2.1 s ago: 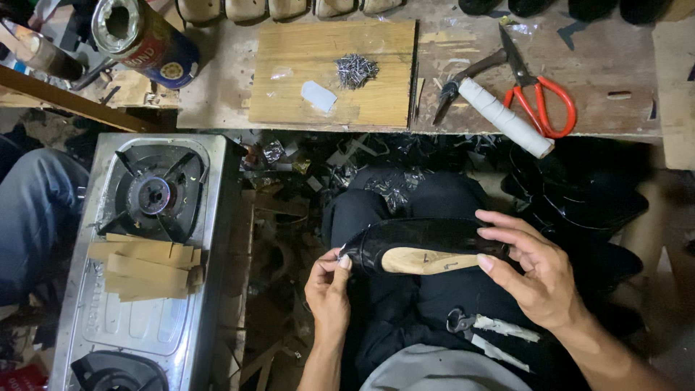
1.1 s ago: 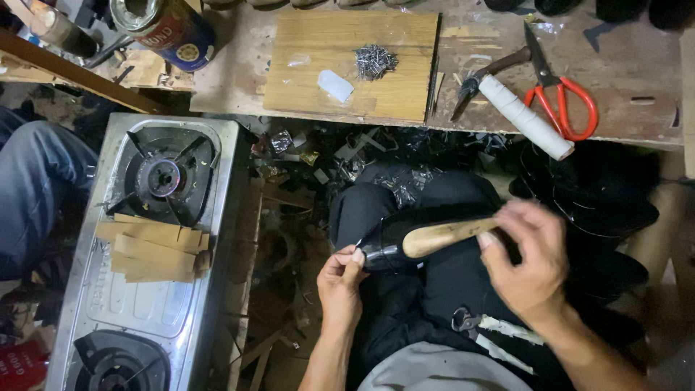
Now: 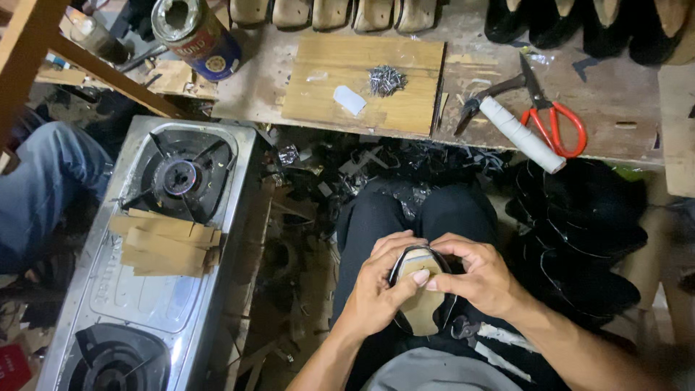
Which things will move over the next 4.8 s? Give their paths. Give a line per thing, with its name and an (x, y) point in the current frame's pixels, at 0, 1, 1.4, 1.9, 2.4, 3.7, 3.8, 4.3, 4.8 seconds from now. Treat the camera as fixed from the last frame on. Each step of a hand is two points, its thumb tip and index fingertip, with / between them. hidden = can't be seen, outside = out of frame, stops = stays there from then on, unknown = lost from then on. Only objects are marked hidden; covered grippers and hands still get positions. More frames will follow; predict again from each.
black shoe upper on wooden last: (421, 288) (427, 288) (453, 299) (479, 314) (480, 317) (446, 287) (449, 287) (445, 302) (430, 292)
pincers with white-wrapped handles: (489, 338) (492, 336) (500, 316) (531, 326) (533, 318) (481, 286) (482, 286) (492, 297) (459, 294)
left hand: (424, 278)/(424, 252) (429, 272)/(424, 249) (458, 304)/(451, 272) (483, 328)/(479, 290) (484, 323)/(483, 287) (439, 271)/(446, 239) (441, 271)/(449, 239) (436, 283)/(455, 251) (430, 256)/(434, 249)
right hand: (430, 284)/(423, 257) (501, 354)/(496, 329) (522, 338)/(498, 333) (555, 339)/(549, 346) (533, 323)/(565, 343) (476, 294)/(488, 296) (476, 294)/(487, 295) (480, 306)/(495, 313) (459, 298)/(471, 299)

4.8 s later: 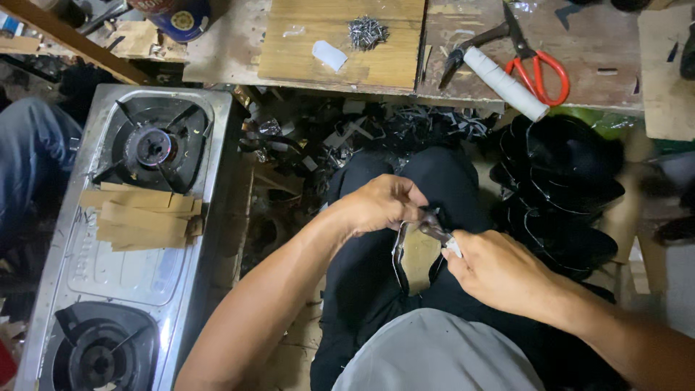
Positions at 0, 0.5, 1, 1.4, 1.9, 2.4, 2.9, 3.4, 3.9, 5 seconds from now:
black shoe upper on wooden last: (419, 252) (417, 251) (412, 248) (411, 246) (398, 243) (418, 227) (396, 214) (398, 223) (388, 221) (417, 286)
pincers with white-wrapped handles: (448, 241) (445, 218) (423, 207) (428, 213) (458, 292) (464, 277) stops
left hand: (419, 217)/(422, 210) (410, 218)/(414, 199) (400, 227)/(410, 192) (403, 229)/(410, 193) (384, 220)/(384, 192) (342, 187)/(338, 156) (360, 208)/(366, 194) (360, 216)/(364, 202) (350, 217)/(353, 200) (377, 265)/(387, 261)
right hand: (448, 253)/(459, 255) (446, 245)/(453, 259) (441, 239)/(447, 235) (438, 248)/(443, 243) (462, 307)/(470, 304) (480, 248)/(464, 240) (430, 260)/(442, 226) (433, 266)/(439, 225) (429, 285)/(434, 238) (455, 261)/(453, 256)

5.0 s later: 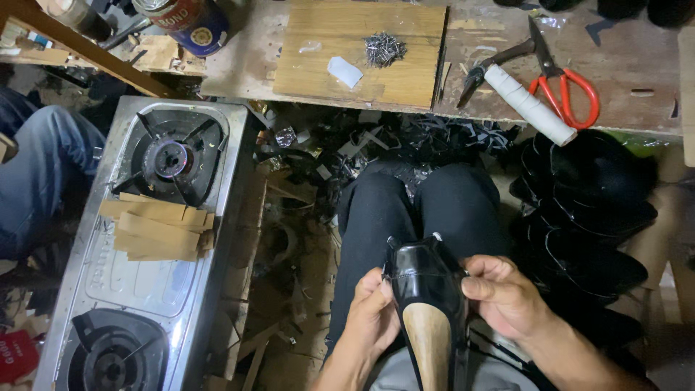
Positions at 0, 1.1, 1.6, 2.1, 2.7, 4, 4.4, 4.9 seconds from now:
black shoe upper on wooden last: (428, 310) (429, 227) (424, 238) (418, 229) (420, 234) (422, 235) (419, 230) (427, 206)
pincers with white-wrapped handles: (494, 348) (505, 305) (491, 249) (475, 227) (501, 247) (491, 251) (526, 265) (427, 286)
left hand: (386, 286)/(397, 281) (453, 256)/(444, 229) (454, 258)/(446, 238) (449, 243)/(445, 226) (454, 254)/(446, 231) (452, 251)/(445, 233) (487, 235)/(480, 207) (387, 239)/(379, 214)
right hand: (469, 284)/(466, 279) (494, 319)/(498, 300) (486, 248)/(475, 247) (473, 236)/(471, 237) (485, 244)/(493, 253) (479, 252)/(480, 261) (504, 255)/(492, 260) (423, 274)/(416, 274)

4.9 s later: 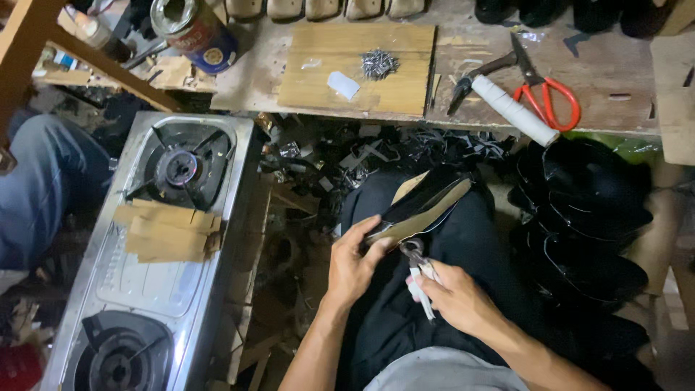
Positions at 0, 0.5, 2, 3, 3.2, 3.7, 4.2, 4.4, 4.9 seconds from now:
black shoe upper on wooden last: (424, 209) (431, 209) (421, 208) (417, 237) (420, 235) (414, 260) (450, 257) (457, 258) (455, 269)
pincers with white-wrapped handles: (420, 274) (433, 268) (445, 243) (482, 310) (506, 305) (497, 263) (483, 244) (483, 242) (506, 263)
left hand: (386, 242)/(378, 217) (392, 257)/(396, 238) (388, 242)/(385, 211) (375, 230)/(377, 219) (361, 228)/(368, 215) (418, 242)/(400, 205) (463, 250)/(449, 204) (465, 252)/(454, 209) (460, 245)/(457, 210)
right hand: (422, 277)/(416, 277) (435, 280)/(427, 261) (439, 249)/(441, 245) (457, 288)/(470, 271) (469, 285)/(489, 260) (483, 280)/(480, 275) (503, 261)/(471, 228) (511, 257)/(481, 229) (494, 271)/(495, 262)

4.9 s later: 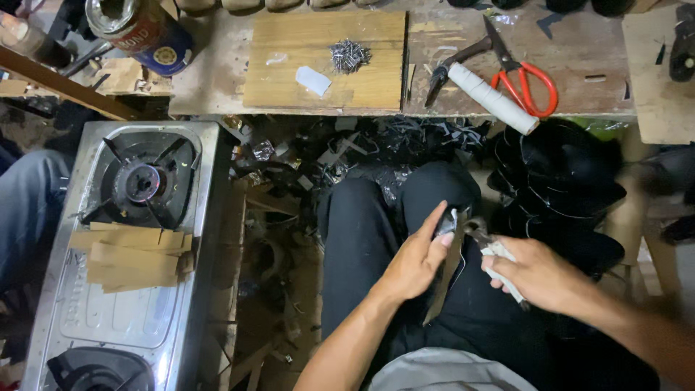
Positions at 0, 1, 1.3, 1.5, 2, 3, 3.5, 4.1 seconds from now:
black shoe upper on wooden last: (445, 264) (455, 251) (446, 265) (452, 252) (451, 251) (453, 251) (454, 253) (454, 257)
pincers with white-wrapped handles: (494, 253) (496, 234) (487, 238) (496, 233) (489, 237) (491, 244) (494, 246) (497, 253)
left hand: (448, 240)/(442, 204) (461, 242)/(452, 209) (450, 234)/(450, 205) (458, 239)/(452, 209) (456, 233)/(452, 207) (457, 234)/(455, 210) (459, 239)/(454, 215) (459, 244)/(455, 220)
right hand: (483, 262)/(483, 252) (510, 251)/(482, 224) (504, 252)/(481, 218) (502, 248)/(476, 225) (507, 253)/(484, 220) (505, 257)/(495, 228) (499, 259)/(491, 236) (502, 269)/(491, 245)

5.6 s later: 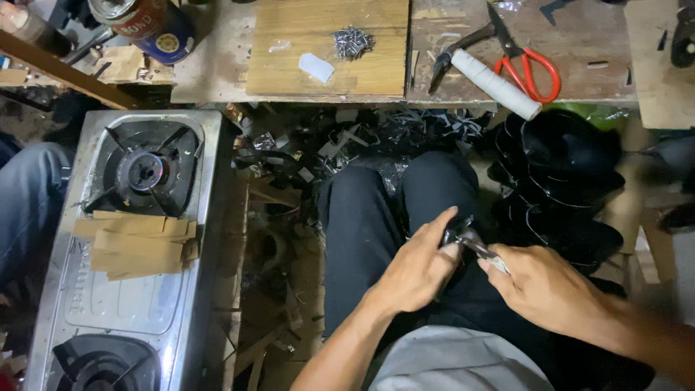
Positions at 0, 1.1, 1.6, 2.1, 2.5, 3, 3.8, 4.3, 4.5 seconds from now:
black shoe upper on wooden last: (447, 258) (430, 258) (422, 251) (423, 253) (424, 253) (425, 254) (418, 258) (408, 257) (413, 254)
pincers with white-wrapped handles: (490, 257) (470, 316) (470, 316) (470, 316) (470, 316) (470, 316) (470, 316) (466, 316) (485, 319)
hammer with white-wrapped handle: (485, 77) (485, 77) (578, 101) (542, 263) (510, 276) (470, 229) (469, 71) (475, 73) (475, 73)
left hand: (451, 246)/(452, 209) (422, 216)/(428, 197) (386, 179)/(429, 183) (384, 185)/(427, 189) (380, 184)/(428, 185) (378, 186)/(429, 184) (423, 207)/(412, 197) (403, 223)/(398, 191) (412, 219)/(408, 197)
right hand: (480, 265)/(488, 265) (460, 161)/(472, 133) (528, 119)/(542, 101) (478, 252)/(478, 242) (452, 256)/(459, 221) (458, 248)/(460, 230) (452, 76)/(457, 40) (460, 326)/(449, 300) (488, 314)/(470, 303)

